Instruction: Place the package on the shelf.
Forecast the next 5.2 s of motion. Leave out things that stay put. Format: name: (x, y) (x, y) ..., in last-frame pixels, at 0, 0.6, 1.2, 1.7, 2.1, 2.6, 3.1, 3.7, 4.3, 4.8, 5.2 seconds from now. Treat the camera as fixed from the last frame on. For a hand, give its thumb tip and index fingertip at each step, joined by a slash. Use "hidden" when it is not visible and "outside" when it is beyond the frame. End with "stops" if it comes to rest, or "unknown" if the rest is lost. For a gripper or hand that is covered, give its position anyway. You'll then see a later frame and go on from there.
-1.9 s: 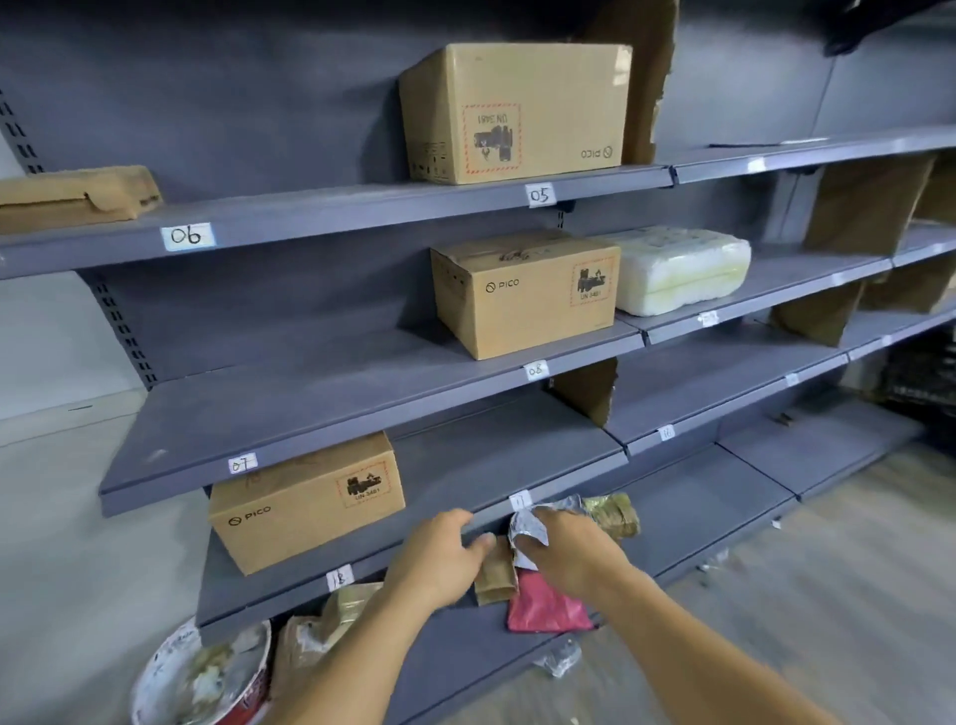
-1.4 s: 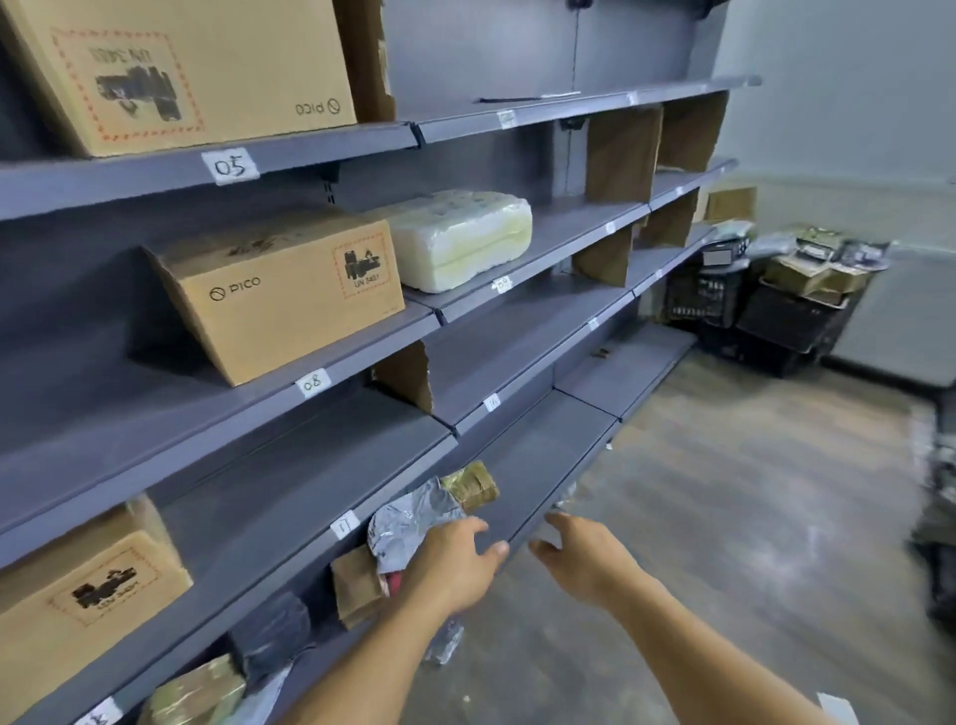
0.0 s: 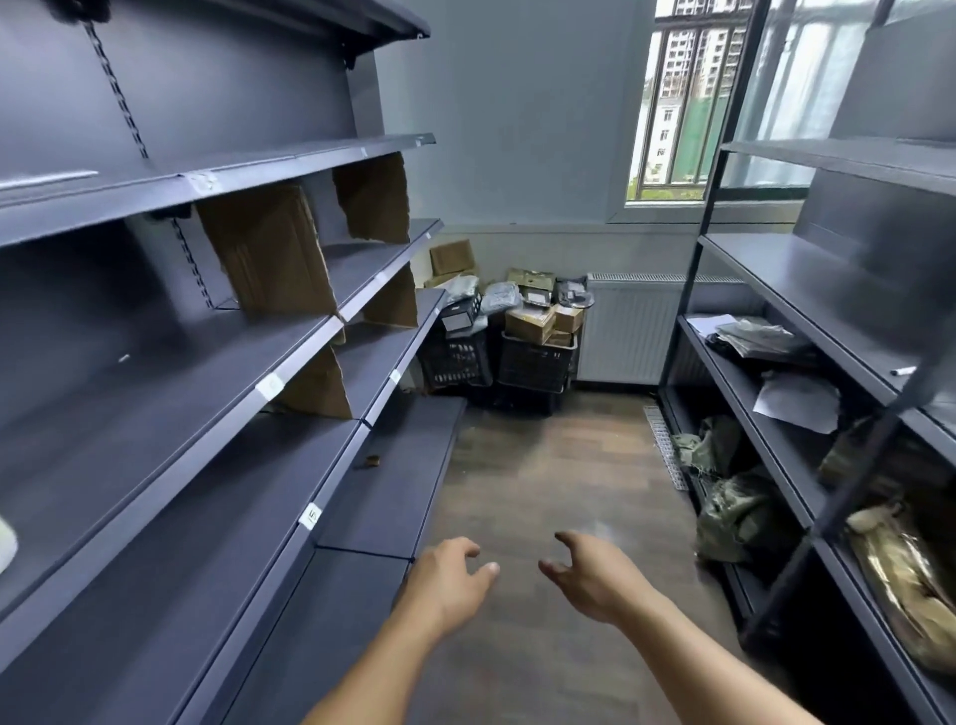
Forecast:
black bubble mailer: (536, 297) (536, 297) (536, 297) (536, 297) (536, 297) (536, 297) (537, 297) (538, 304) (541, 260) (537, 230) (530, 221)
left hand: (497, 561)/(477, 544) (526, 404)/(516, 402) (533, 326)/(527, 330) (543, 289)/(536, 294) (541, 277)/(535, 282) (537, 271)/(532, 276) (534, 283)/(527, 287) (533, 292)/(529, 292) (530, 257)/(529, 251) (523, 236)/(524, 223) (523, 229)/(520, 216)
right hand: (540, 555)/(558, 528) (552, 406)/(568, 398) (556, 334)/(568, 332) (561, 295)/(568, 296) (553, 279)/(560, 282) (552, 274)/(556, 280) (550, 293)/(556, 298) (549, 300)/(549, 302) (552, 259)/(554, 258) (551, 233)/(552, 228) (549, 225)/(548, 216)

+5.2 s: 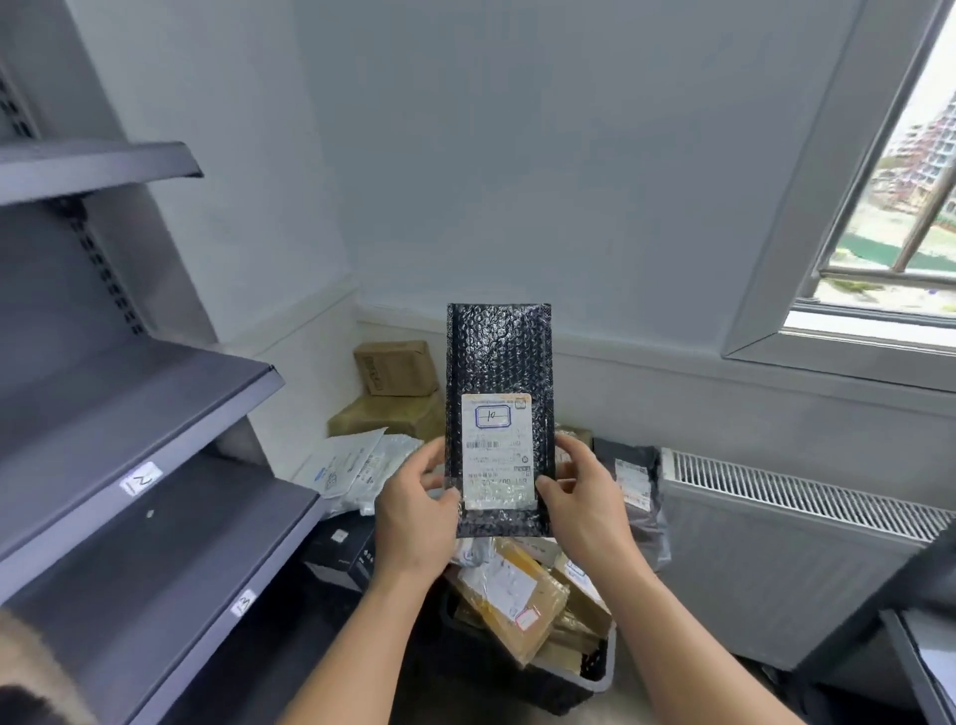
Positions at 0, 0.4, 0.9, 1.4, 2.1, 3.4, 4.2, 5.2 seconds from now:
black bubble mailer: (500, 420) (453, 481) outside hidden hidden hidden hidden hidden
left hand: (451, 489)/(450, 434) (429, 590)/(413, 517) outside unknown
right hand: (547, 475)/(553, 431) (520, 532)/(507, 467) outside/(288, 654) outside unknown

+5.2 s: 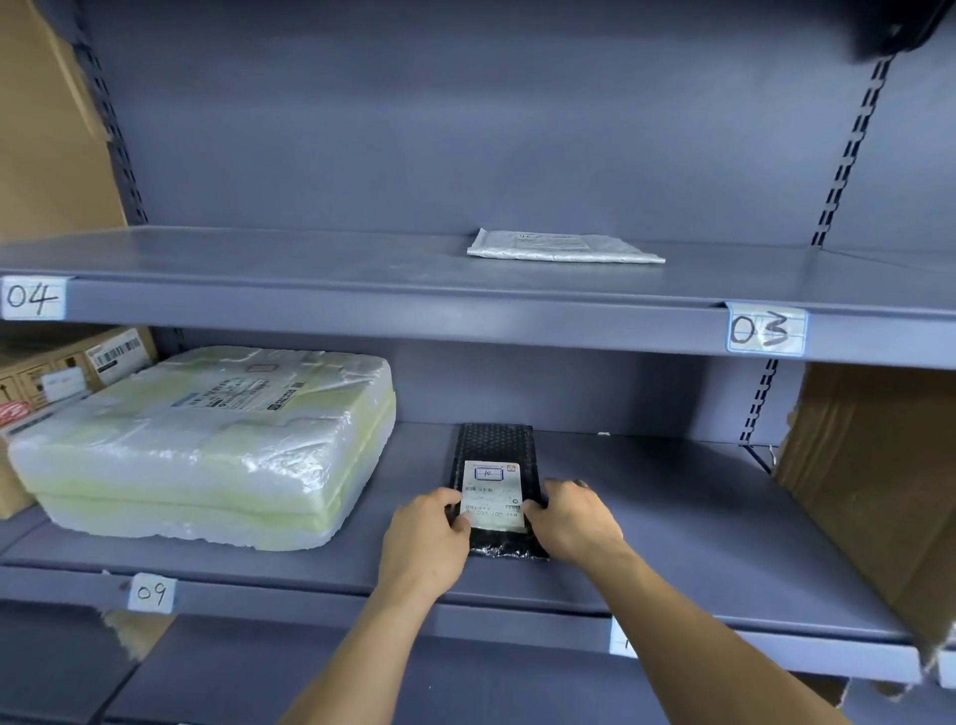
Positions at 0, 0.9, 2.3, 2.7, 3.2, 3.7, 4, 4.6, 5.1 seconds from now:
left hand: (463, 504)/(460, 487) (567, 631)/(557, 588) outside outside outside outside outside outside outside
right hand: (534, 501)/(542, 514) (647, 636)/(655, 633) outside unknown

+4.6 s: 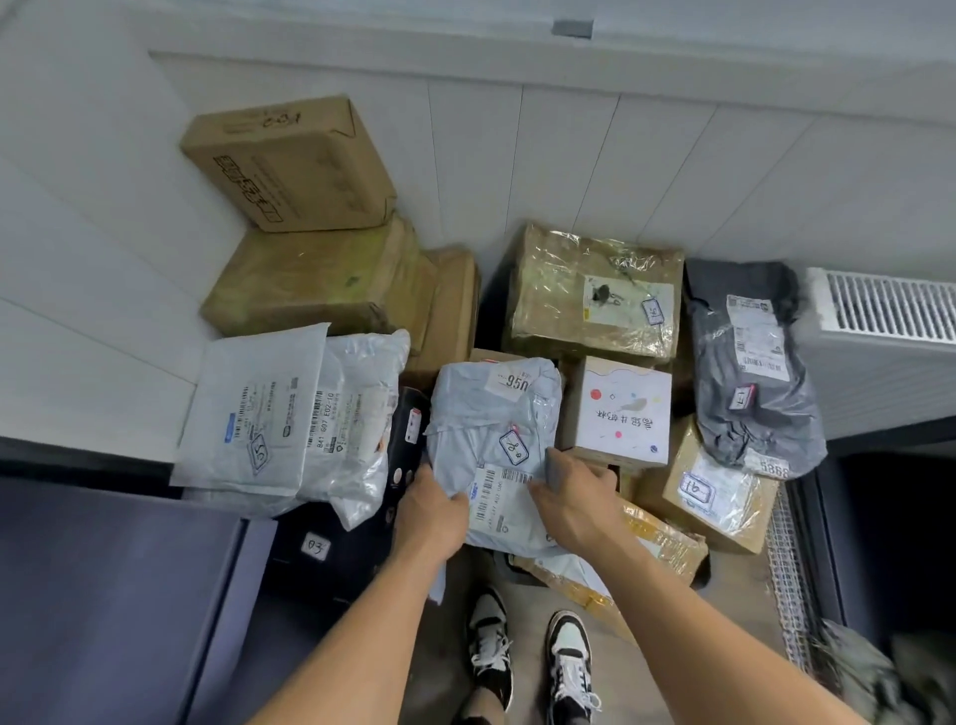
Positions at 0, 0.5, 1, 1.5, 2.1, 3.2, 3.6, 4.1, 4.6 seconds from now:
light grey plastic mailer bag: (494, 453) (503, 437) (589, 305) (756, 95) (572, 227) hidden hidden hidden hidden
left hand: (459, 491)/(439, 472) (458, 491)/(437, 453) (591, 478)/(583, 396) unknown
right hand: (539, 479)/(553, 491) (565, 472)/(544, 467) (801, 491)/(807, 357) unknown

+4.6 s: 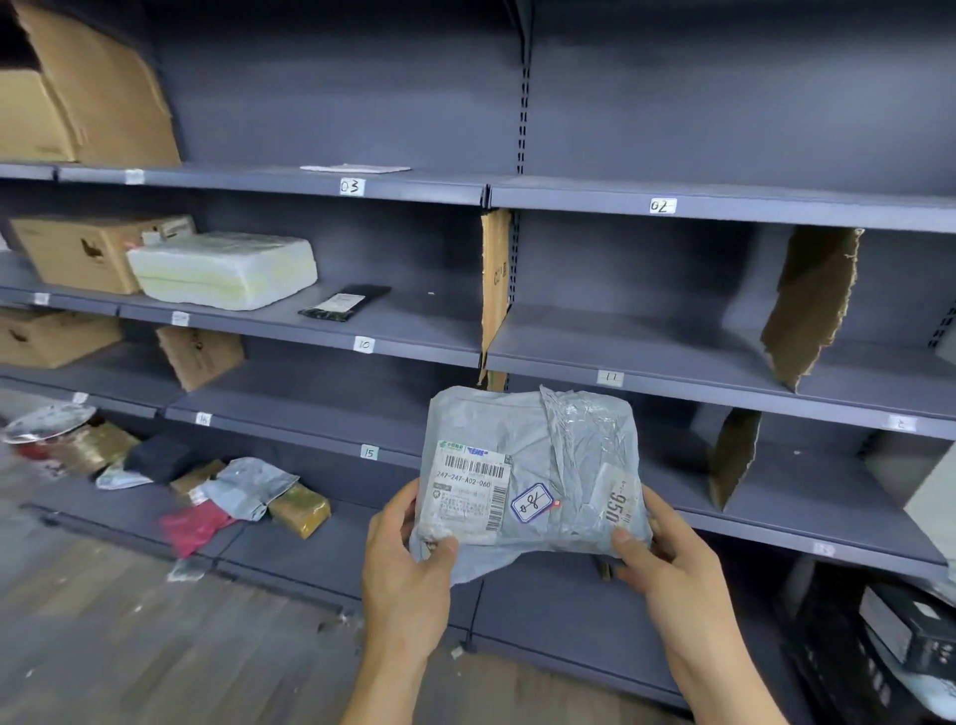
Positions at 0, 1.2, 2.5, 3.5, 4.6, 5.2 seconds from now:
light grey plastic mailer bag: (530, 472) (258, 358) (30, 285) outside (44, 205) (93, 214)
left hand: (448, 544)/(433, 481) (202, 415)/(178, 374) outside outside (15, 209)/(19, 196) (61, 213)/(64, 208)
right hand: (614, 535)/(614, 481) (325, 382)/(320, 348) (90, 306)/(83, 280) (16, 294)/(19, 272) (64, 210)/(72, 203) (113, 216)/(130, 211)

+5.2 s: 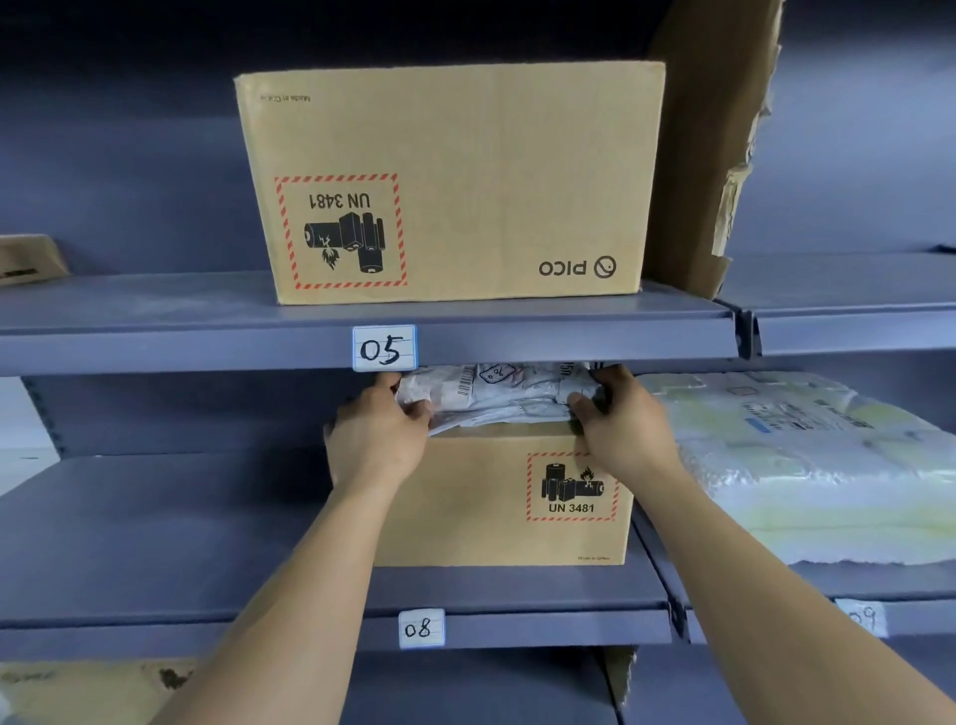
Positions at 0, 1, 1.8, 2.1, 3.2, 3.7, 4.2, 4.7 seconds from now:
left hand: (426, 401)/(409, 386) (420, 529)/(400, 492) outside outside unknown
right hand: (576, 393)/(588, 374) (588, 541)/(618, 473) outside outside unknown

